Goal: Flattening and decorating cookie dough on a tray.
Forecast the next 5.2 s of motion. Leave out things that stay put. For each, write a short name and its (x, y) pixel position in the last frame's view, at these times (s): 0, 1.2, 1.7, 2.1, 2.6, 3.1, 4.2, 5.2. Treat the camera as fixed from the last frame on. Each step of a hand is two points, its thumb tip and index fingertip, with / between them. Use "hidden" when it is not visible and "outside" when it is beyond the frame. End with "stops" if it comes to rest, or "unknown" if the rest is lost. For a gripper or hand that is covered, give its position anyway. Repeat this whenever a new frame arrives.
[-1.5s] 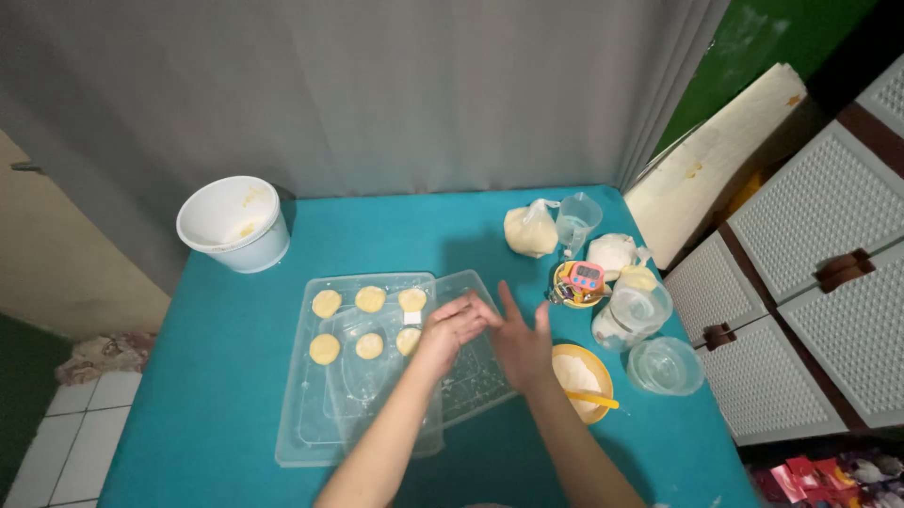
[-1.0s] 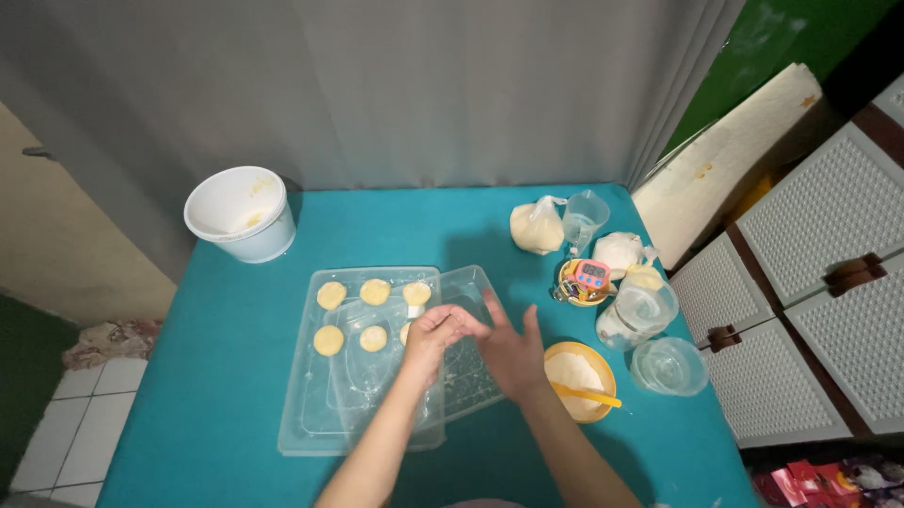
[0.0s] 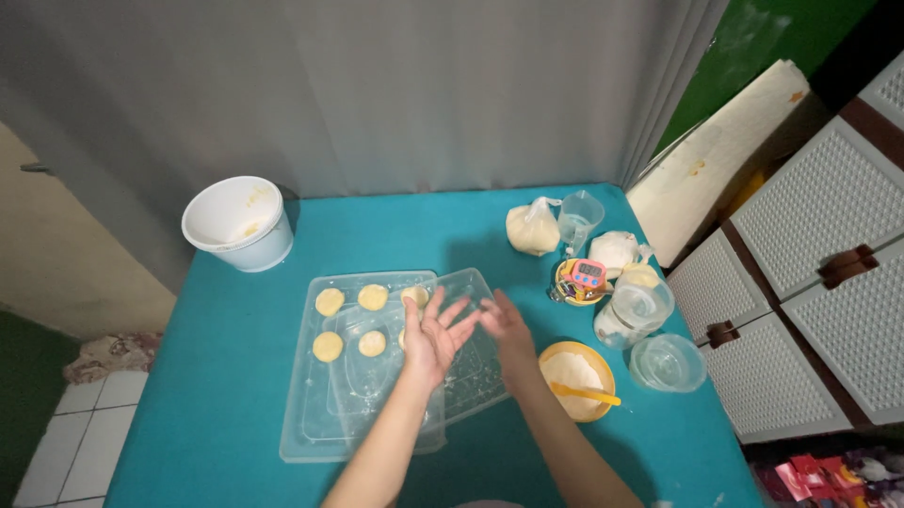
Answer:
left hand: (402, 299)/(442, 287) (438, 318)/(453, 316) (451, 324)/(457, 319) (463, 327)/(471, 326) (462, 317)/(464, 317) (472, 318)/(449, 307) (469, 319)/(465, 304) (462, 310)/(468, 306)
right hand: (482, 316)/(496, 292) (477, 325)/(470, 330) (472, 337)/(471, 334) (468, 326)/(467, 322) (470, 317)/(477, 306) (483, 306)/(467, 318) (473, 316)/(472, 329) (471, 309)/(465, 329)

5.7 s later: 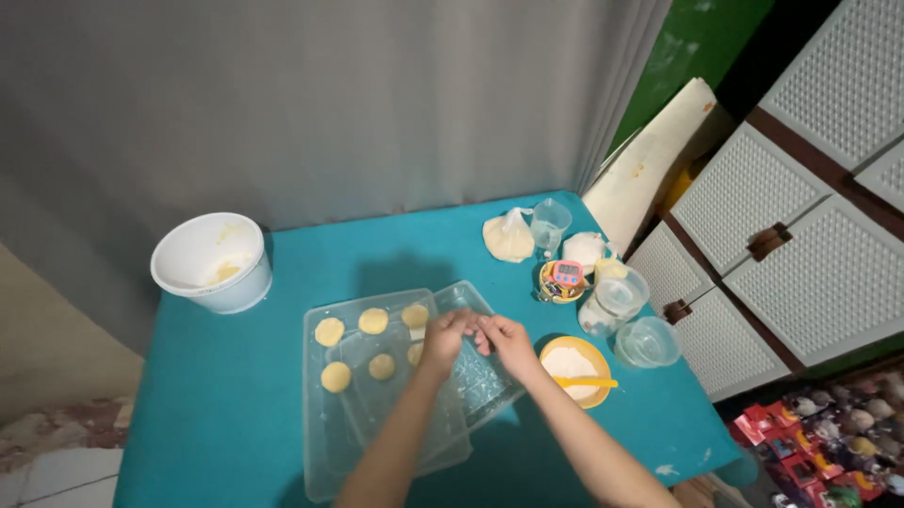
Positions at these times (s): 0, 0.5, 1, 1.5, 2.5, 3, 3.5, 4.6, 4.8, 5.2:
left hand: (467, 311)/(476, 318) (468, 319)/(468, 331) (463, 322)/(470, 329) (450, 311)/(463, 299) (391, 316)/(452, 299) (444, 319)/(455, 311) (473, 321)/(475, 315) stops
right hand: (483, 320)/(480, 337) (469, 335)/(479, 346) (466, 339)/(476, 346) (484, 300)/(456, 300) (473, 322)/(473, 323) (466, 342)/(472, 303) (481, 366)/(479, 319) (467, 379)/(458, 342) (466, 380)/(460, 349) (463, 385)/(453, 353)

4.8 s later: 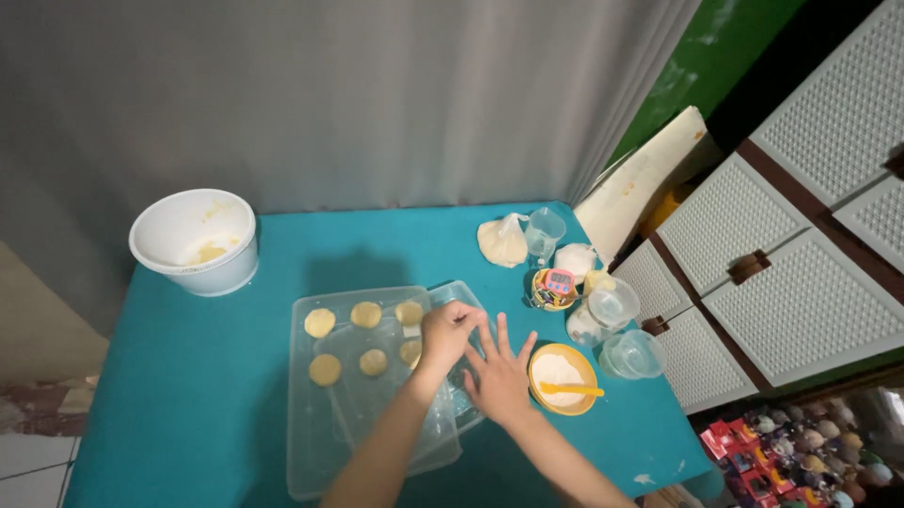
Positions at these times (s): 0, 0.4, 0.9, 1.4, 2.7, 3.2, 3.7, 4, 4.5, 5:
left hand: (479, 313)/(476, 314) (479, 314)/(474, 314) (480, 318)/(486, 314) (473, 318)/(476, 313) (495, 353)/(503, 315) (476, 364)/(492, 323) (474, 367)/(491, 333) (468, 366)/(474, 337) (481, 358)/(481, 343) (489, 318)/(492, 316)
right hand: (468, 377)/(464, 345) (465, 381)/(457, 348) (459, 382)/(457, 358) (455, 380)/(452, 359) (489, 307)/(475, 298) (491, 303)/(476, 314) (485, 304)/(479, 319) (473, 328)/(469, 318) (492, 315)/(478, 310) (497, 315)/(475, 306)

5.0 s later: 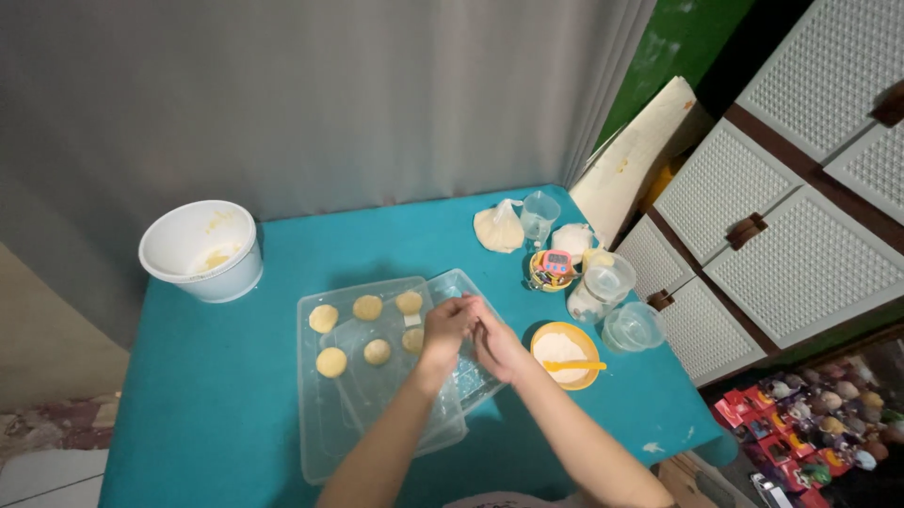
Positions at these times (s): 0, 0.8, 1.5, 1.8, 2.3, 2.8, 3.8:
left hand: (474, 306)/(477, 303) (477, 306)/(476, 314) (446, 316)/(464, 306) (462, 318)/(474, 328) (446, 310)/(469, 309) (472, 324)/(476, 319) (474, 331)/(490, 335)
right hand: (480, 302)/(460, 295) (482, 305)/(460, 308) (467, 309)/(449, 310) (479, 293)/(471, 289) (485, 310)/(481, 313) (482, 326)/(475, 321) (494, 319)/(480, 328)

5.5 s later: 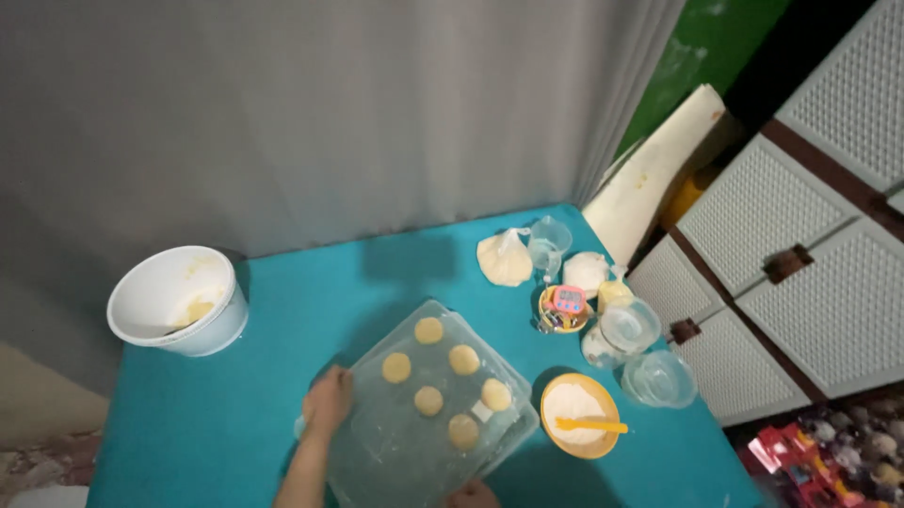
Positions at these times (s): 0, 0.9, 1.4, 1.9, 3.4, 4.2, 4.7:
clear plastic tray lid with six dough rounds: (418, 421) (424, 430) (427, 456) (431, 459) (422, 433) (427, 440) (426, 448)
clear rectangular plastic container: (421, 409) (430, 437) (431, 461) (434, 464) (425, 438) (428, 447) (427, 456)
left hand: (347, 376)/(342, 377) (355, 479)/(346, 477) outside/(351, 507) outside/(350, 503) (352, 488)/(347, 487) (347, 491)/(346, 500) (336, 371)/(336, 369)
right hand: (460, 490)/(460, 487) (498, 408)/(499, 399) (510, 448)/(510, 435) (520, 469)/(519, 452) (509, 444)/(510, 436) (505, 433)/(506, 433) (465, 337)/(463, 339)

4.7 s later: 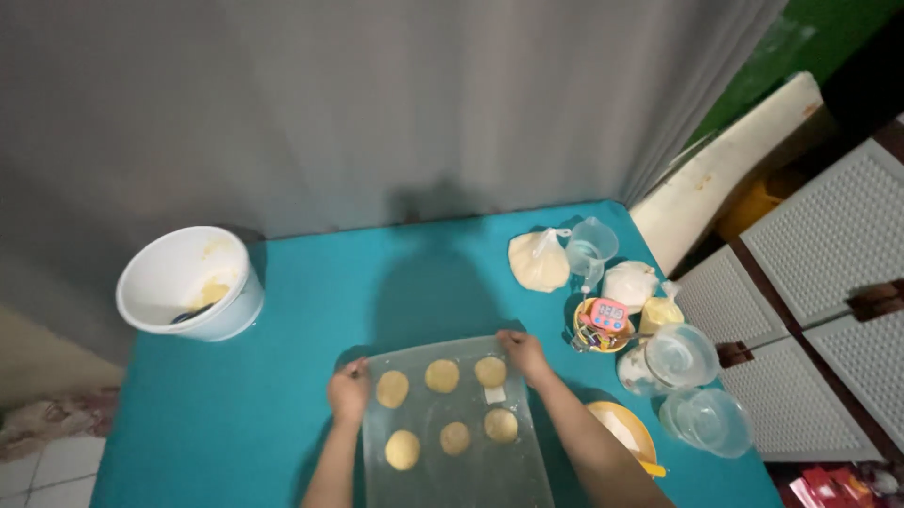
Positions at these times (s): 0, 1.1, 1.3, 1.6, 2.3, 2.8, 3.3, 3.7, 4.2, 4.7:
clear plastic tray lid with six dough rounds: (452, 452) (450, 444) (448, 449) (454, 462) (471, 468) stops
clear rectangular plastic container: (452, 457) (450, 448) (448, 453) (453, 468) (471, 476) stops
yellow plastic spoon: (646, 464) (646, 464) (646, 464) (646, 464) (623, 443) (612, 472) (672, 353) (646, 463) (642, 470) (443, 424)
small round clear plastic lid: (682, 354) (682, 354) (682, 354) (682, 354) (682, 354) (682, 354) (671, 343) (640, 416) (640, 431) (612, 455)
left hand: (363, 361)/(363, 358) (367, 390)/(361, 382) (365, 390)/(363, 381) (368, 425)/(360, 432) (376, 456)/(365, 447) (391, 464)/(380, 447) (383, 463)/(374, 445) (384, 462)/(373, 446) (384, 465)/(374, 447) (391, 471)/(382, 451)
right hand: (500, 335)/(497, 336) (491, 313)/(500, 336) (492, 317)/(500, 341) (573, 379)/(576, 381) (631, 452)/(633, 447) (613, 473)/(617, 468) (660, 369)/(670, 364) (634, 463)/(638, 445) (627, 471)/(639, 450) (459, 425)/(452, 408)

